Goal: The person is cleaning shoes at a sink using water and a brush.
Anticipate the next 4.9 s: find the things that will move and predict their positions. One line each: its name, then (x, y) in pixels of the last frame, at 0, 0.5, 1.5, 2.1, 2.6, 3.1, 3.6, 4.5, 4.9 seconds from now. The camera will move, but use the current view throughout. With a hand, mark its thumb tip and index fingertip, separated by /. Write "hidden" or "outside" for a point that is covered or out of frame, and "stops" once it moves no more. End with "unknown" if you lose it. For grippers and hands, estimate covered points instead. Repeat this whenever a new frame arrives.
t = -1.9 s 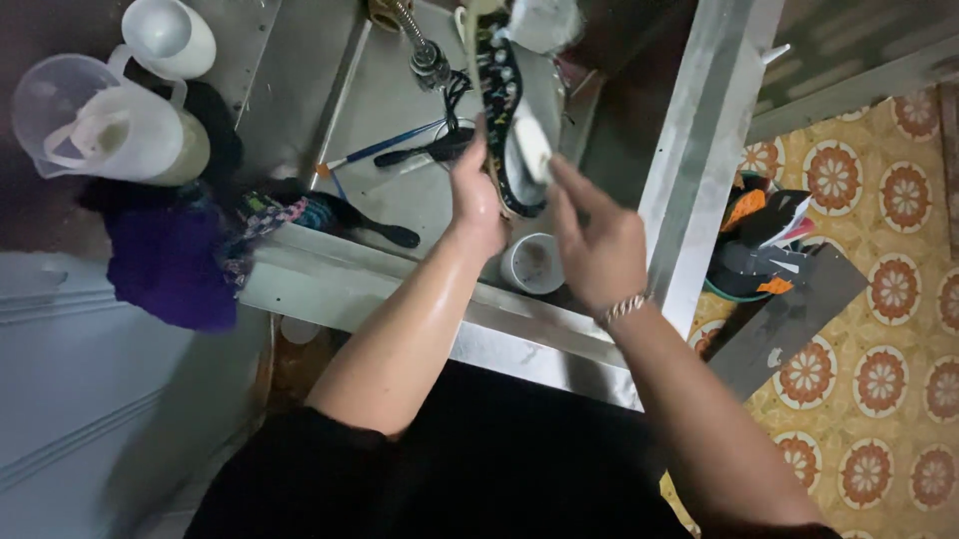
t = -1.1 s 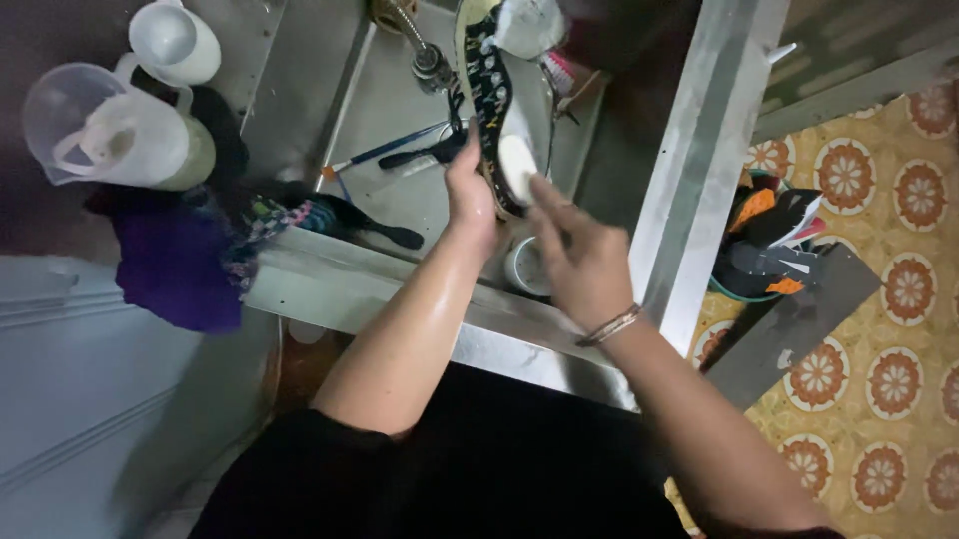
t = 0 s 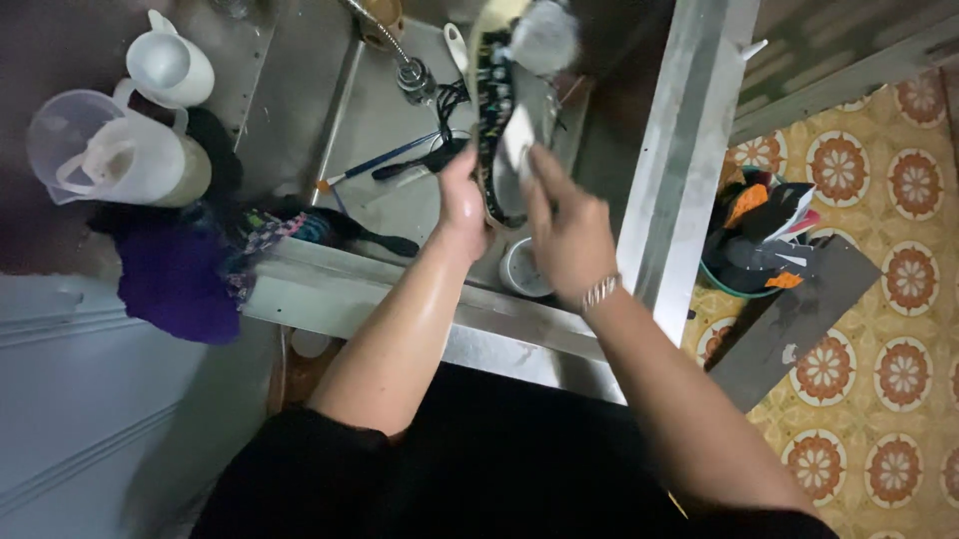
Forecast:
black patterned sneaker with cream sole: (509, 108) (489, 108) (518, 111) (504, 114) (501, 107) (503, 105) (496, 103) (524, 113) (528, 111)
white scrub brush with grey grip: (526, 162) (512, 202) (536, 126) (641, 153) (524, 171) (545, 185) (526, 184) (555, 140) (567, 121)
left hand: (472, 136)/(512, 133) (458, 138)/(499, 132) (480, 142)/(517, 135) (470, 128)/(510, 122) (472, 130)/(514, 131) (475, 126)/(504, 109) (472, 129)/(491, 117) (489, 137)/(509, 136) (489, 134)/(513, 123)
right hand: (530, 183)/(536, 153) (521, 233)/(522, 194) (537, 156)/(545, 116) (640, 186)/(624, 190) (519, 204)/(524, 201) (548, 220)/(559, 182) (524, 210)/(525, 178) (544, 167)/(548, 144) (549, 146)/(556, 137)

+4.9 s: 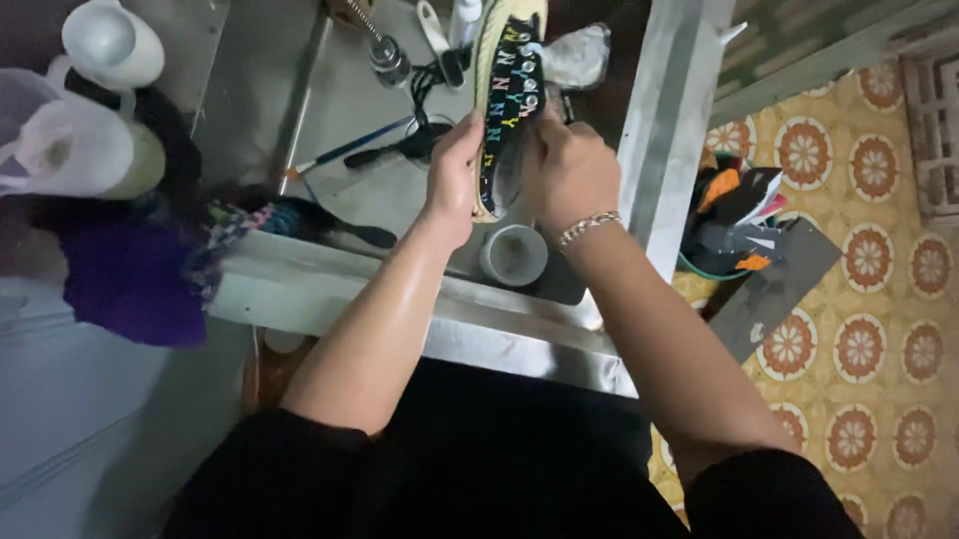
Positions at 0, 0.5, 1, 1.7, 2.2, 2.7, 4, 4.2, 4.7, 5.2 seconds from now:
black patterned sneaker with cream sole: (511, 97) (485, 92) (467, 82) (472, 82) (492, 98) (488, 83) (504, 94) (465, 86) (506, 93) (487, 84)
white scrub brush with grey grip: (551, 108) (510, 137) (473, 175) (477, 172) (509, 133) (488, 180) (522, 129) (490, 190) (542, 115) (492, 155)
left hand: (470, 122)/(495, 110) (450, 115)/(490, 114) (435, 115)/(477, 119) (440, 118)/(484, 122) (455, 119)/(493, 118) (447, 113)/(484, 119) (459, 118)/(495, 117) (446, 117)/(482, 109) (463, 124)/(494, 114) (452, 117)/(487, 110)
right hand: (533, 135)/(540, 125) (508, 168)/(514, 130) (476, 205)/(482, 169) (476, 208)/(482, 167) (513, 154)/(516, 121) (493, 215)/(496, 170) (526, 158)/(527, 122) (500, 227)/(496, 187) (534, 154)/(534, 121) (494, 198)/(498, 153)

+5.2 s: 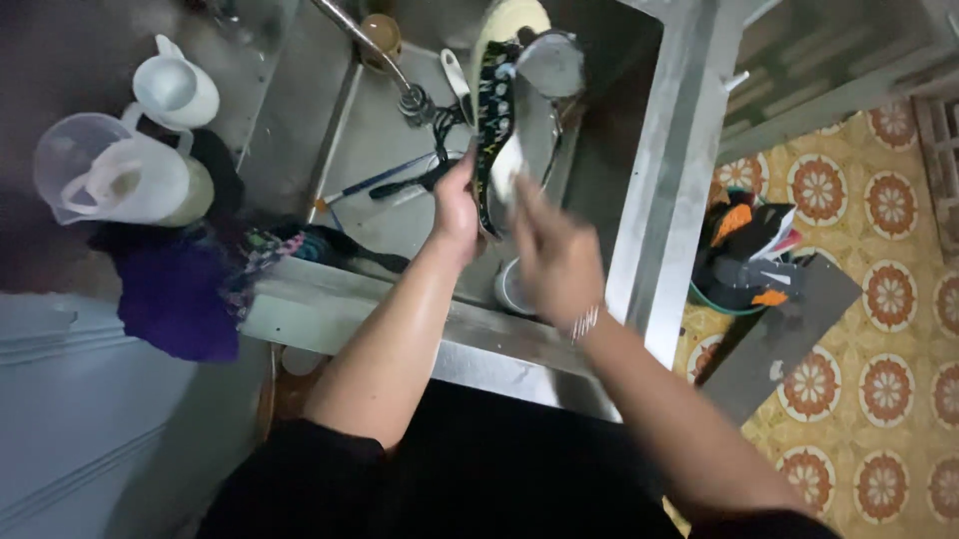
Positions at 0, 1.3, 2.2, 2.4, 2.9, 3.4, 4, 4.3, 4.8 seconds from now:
black patterned sneaker with cream sole: (506, 114) (516, 115) (502, 113) (503, 107) (497, 107) (534, 160) (477, 317) (445, 283) (468, 287)
white scrub brush with grey grip: (512, 177) (530, 179) hidden hidden (582, 212) (591, 142) (470, 251) (544, 224) (512, 319)
left hand: (473, 142)/(505, 137) (473, 144)/(509, 143) (456, 135)/(501, 135) (451, 126)/(490, 127) (457, 118)/(501, 124) (486, 166)/(526, 171) (429, 282)/(406, 286) (384, 307)/(381, 330) (489, 352)/(469, 350)
right hand: (513, 217)/(518, 175) (542, 205)/(541, 174) (517, 291)/(523, 292) (528, 296)/(533, 295) (588, 229)/(589, 202) (533, 166)/(572, 150) (481, 300)/(483, 259) (551, 256)/(554, 222) (525, 337)/(521, 307)

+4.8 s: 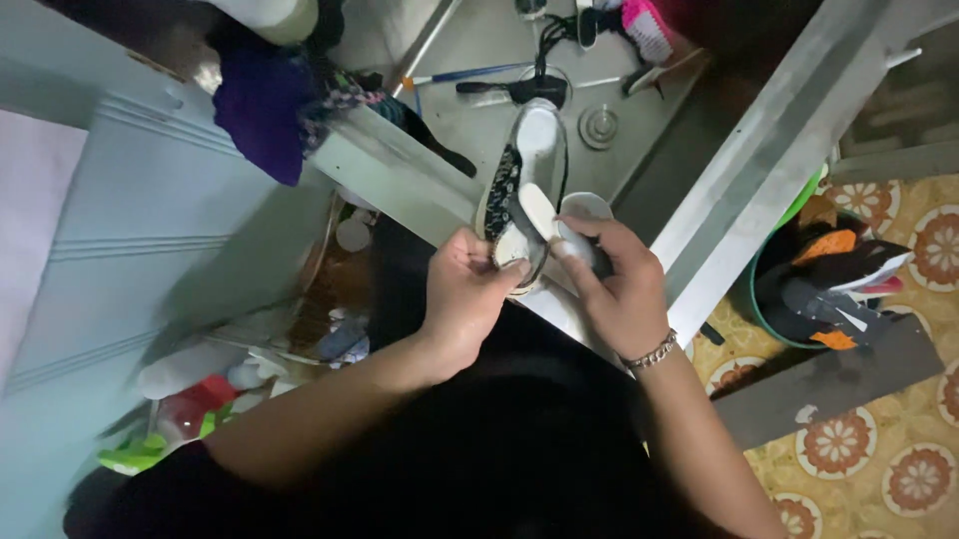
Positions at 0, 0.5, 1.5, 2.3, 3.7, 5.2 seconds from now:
black patterned sneaker with cream sole: (527, 192) (537, 190) (545, 194) (554, 188) (548, 181) (547, 181)
white scrub brush with grey grip: (557, 232) (556, 262) (587, 218) (565, 268) (544, 273) (601, 254)
left hand: (522, 260)/(505, 251) (524, 276)/(521, 235) (531, 278)/(548, 243) (535, 277)/(544, 230) (532, 275)/(541, 233) (531, 269)/(539, 220)
right hand: (562, 254)/(570, 224) (558, 283)/(574, 259) (586, 231)/(589, 211) (568, 285)/(577, 262) (554, 285)/(560, 266) (599, 263)/(611, 250)

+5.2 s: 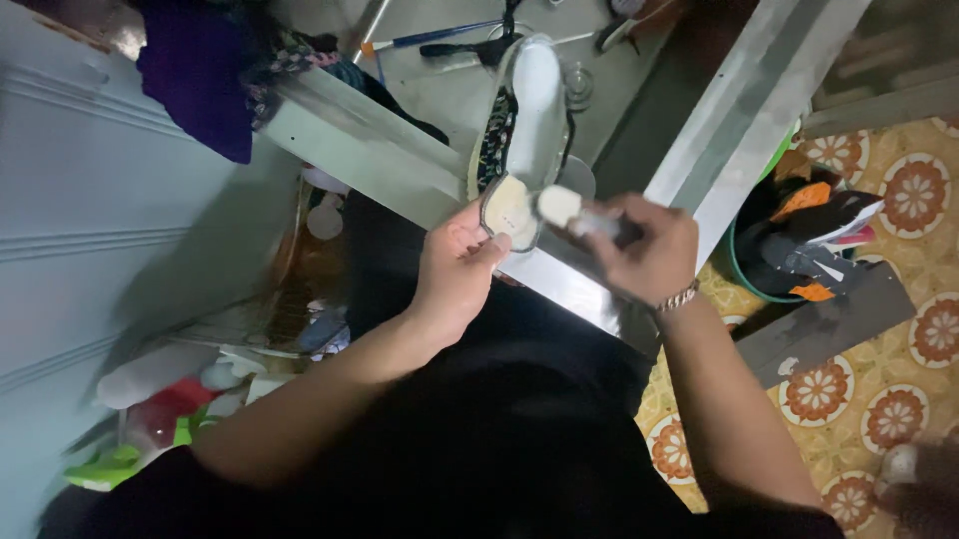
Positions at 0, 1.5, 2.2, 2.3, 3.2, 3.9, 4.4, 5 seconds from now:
black patterned sneaker with cream sole: (523, 142) (498, 178) (536, 154) (536, 156) (538, 156) (534, 184) (528, 154) (600, 62)
white scrub brush with grey grip: (584, 219) hidden (524, 233) (555, 206) (563, 196) (676, 158) (576, 87) (657, 52)
left hand: (511, 239)/(517, 186) (477, 236)/(485, 218) (517, 237)/(532, 209) (516, 239)/(529, 210) (511, 236)/(524, 209) (476, 229)/(497, 200) (501, 59)/(526, 48) outside
right hand: (583, 228)/(595, 213) (566, 197)/(574, 195) (521, 249)/(537, 222) (559, 220)/(567, 201) (565, 213)/(571, 182) (660, 174)/(672, 166) (546, 164)/(552, 119) (610, 91)/(636, 86)

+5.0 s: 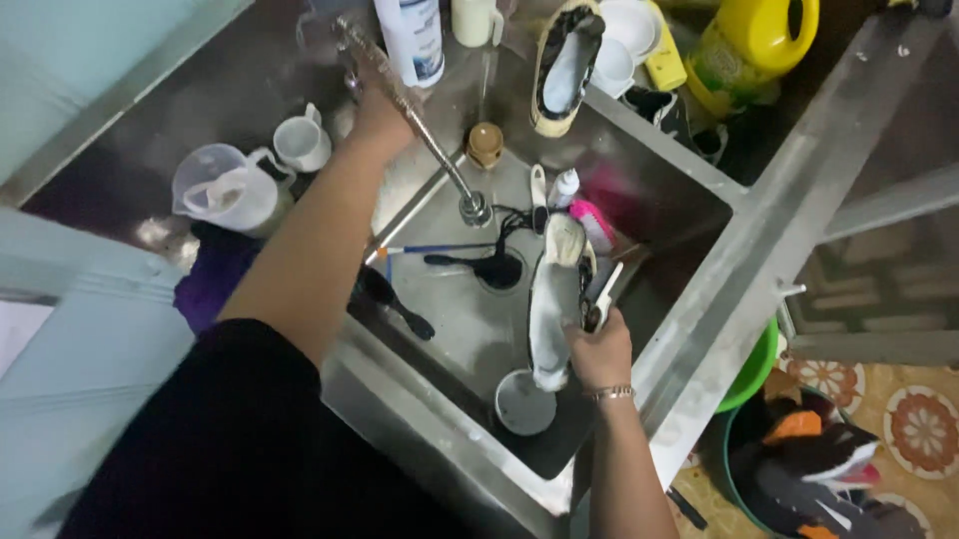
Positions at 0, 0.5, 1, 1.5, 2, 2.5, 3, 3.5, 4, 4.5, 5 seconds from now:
black patterned sneaker with cream sole: (559, 296) (559, 303) (553, 303) (511, 293) (501, 293) (494, 281) (510, 292) (557, 293) (606, 229) (582, 241) (525, 262)
white scrub brush with grey grip: (605, 296) (603, 301) (588, 297) (542, 273) (530, 277) (527, 267) (541, 273) (597, 284) (663, 252) (640, 249) (564, 254)
chrome faucet handle: (357, 67) (370, 86) (370, 86) hidden hidden hidden hidden hidden hidden hidden hidden
left hand: (411, 103)/(378, 55) (487, 234)/(488, 225) (518, 234)/(523, 243) (488, 238)/(486, 240) (483, 230)/(480, 234) (475, 215)/(476, 213) (481, 234)/(484, 230) (534, 243)/(541, 239) (559, 231)/(572, 226) (552, 227)/(563, 240) (501, 233)/(516, 236)
right hand: (566, 322)/(590, 318) (573, 326)/(592, 318) (566, 325)/(587, 313) (521, 305)/(550, 288) (512, 288)/(522, 296) (515, 286)/(516, 280) (528, 300)/(527, 299) (574, 317)/(580, 301) (598, 276)/(622, 261) (595, 263)/(614, 259) (543, 279)/(552, 277)

